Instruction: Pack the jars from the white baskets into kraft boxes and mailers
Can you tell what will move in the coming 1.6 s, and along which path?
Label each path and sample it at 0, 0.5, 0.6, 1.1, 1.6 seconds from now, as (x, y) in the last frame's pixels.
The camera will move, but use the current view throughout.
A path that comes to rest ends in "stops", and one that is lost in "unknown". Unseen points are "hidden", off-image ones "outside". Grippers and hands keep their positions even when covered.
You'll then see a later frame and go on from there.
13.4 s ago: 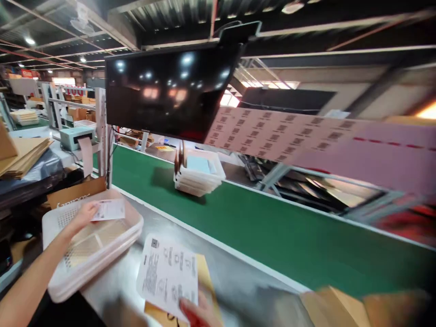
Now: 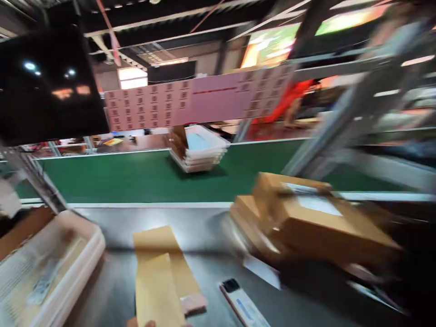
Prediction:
small kraft mailer: hidden hidden hidden (146, 292) outside

